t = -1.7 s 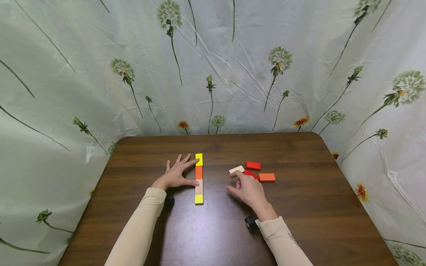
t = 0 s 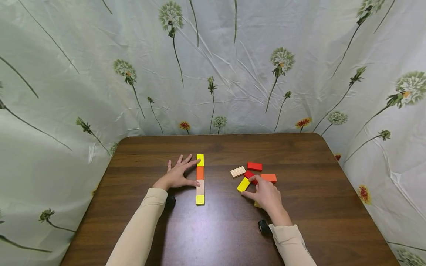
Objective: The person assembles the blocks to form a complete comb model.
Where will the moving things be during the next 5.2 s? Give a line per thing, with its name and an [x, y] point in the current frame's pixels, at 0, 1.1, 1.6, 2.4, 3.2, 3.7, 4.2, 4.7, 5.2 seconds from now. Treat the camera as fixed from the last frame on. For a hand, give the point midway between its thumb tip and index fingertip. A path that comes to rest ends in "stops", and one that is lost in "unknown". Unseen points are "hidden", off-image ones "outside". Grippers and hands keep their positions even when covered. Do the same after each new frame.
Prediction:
bright yellow block: [244, 185] [244, 188] [243, 187] [226, 198] [207, 216] [201, 218] stops
right hand: [244, 189] [246, 193] [245, 192] [228, 203] [208, 219] [201, 221] [200, 220] stops

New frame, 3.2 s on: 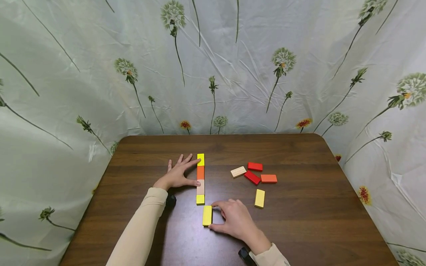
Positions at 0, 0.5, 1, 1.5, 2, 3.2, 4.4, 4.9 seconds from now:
right hand: [208, 219] [202, 220] [200, 220] [199, 219] [200, 217] [200, 217] [231, 198] [249, 196]

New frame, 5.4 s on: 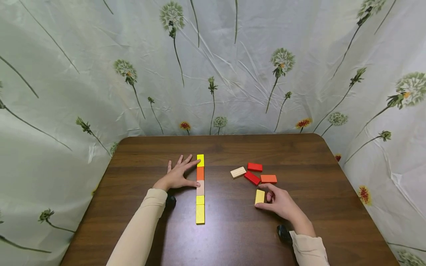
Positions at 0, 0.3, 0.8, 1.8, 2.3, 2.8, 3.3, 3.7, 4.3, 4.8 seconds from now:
pale yellow block: [260, 197] [260, 197] [258, 199] [250, 203] [229, 217] [211, 232] [203, 235] stops
right hand: [256, 198] [256, 199] [256, 202] [249, 207] [228, 222] [210, 236] [201, 238] [200, 238] stops

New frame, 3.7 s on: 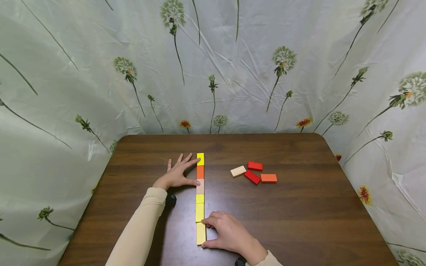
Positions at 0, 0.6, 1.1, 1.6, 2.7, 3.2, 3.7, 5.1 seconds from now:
right hand: [199, 237] [198, 236] [197, 237] [197, 237] [204, 222] [231, 184] [238, 171] [236, 173]

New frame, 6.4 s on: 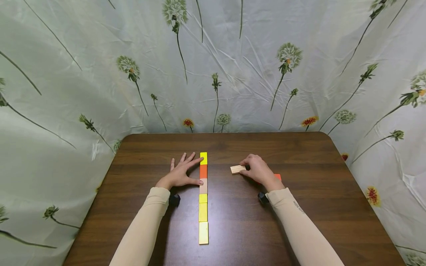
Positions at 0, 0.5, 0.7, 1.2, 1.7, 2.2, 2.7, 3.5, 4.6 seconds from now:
natural wood block: [238, 169] [235, 168] [235, 168] [231, 164] [222, 154] [218, 153] [217, 153] [214, 155] [214, 155]
right hand: [238, 170] [237, 170] [237, 169] [234, 166] [225, 157] [221, 155] [219, 155] stops

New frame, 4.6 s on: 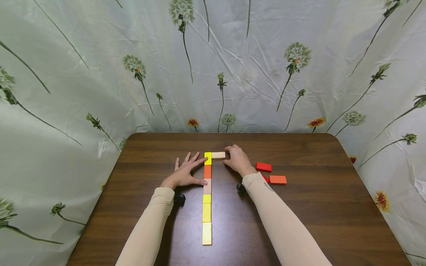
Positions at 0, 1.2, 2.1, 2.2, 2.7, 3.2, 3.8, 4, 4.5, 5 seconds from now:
red block: [264, 167] [264, 167] [263, 167] [263, 167] [264, 167] [264, 165] [264, 164] [265, 164] [264, 163] [259, 159]
right hand: [222, 156] [246, 156] [261, 165] [261, 165] [263, 167] [263, 166] [265, 164] [266, 165] [265, 164] [261, 160]

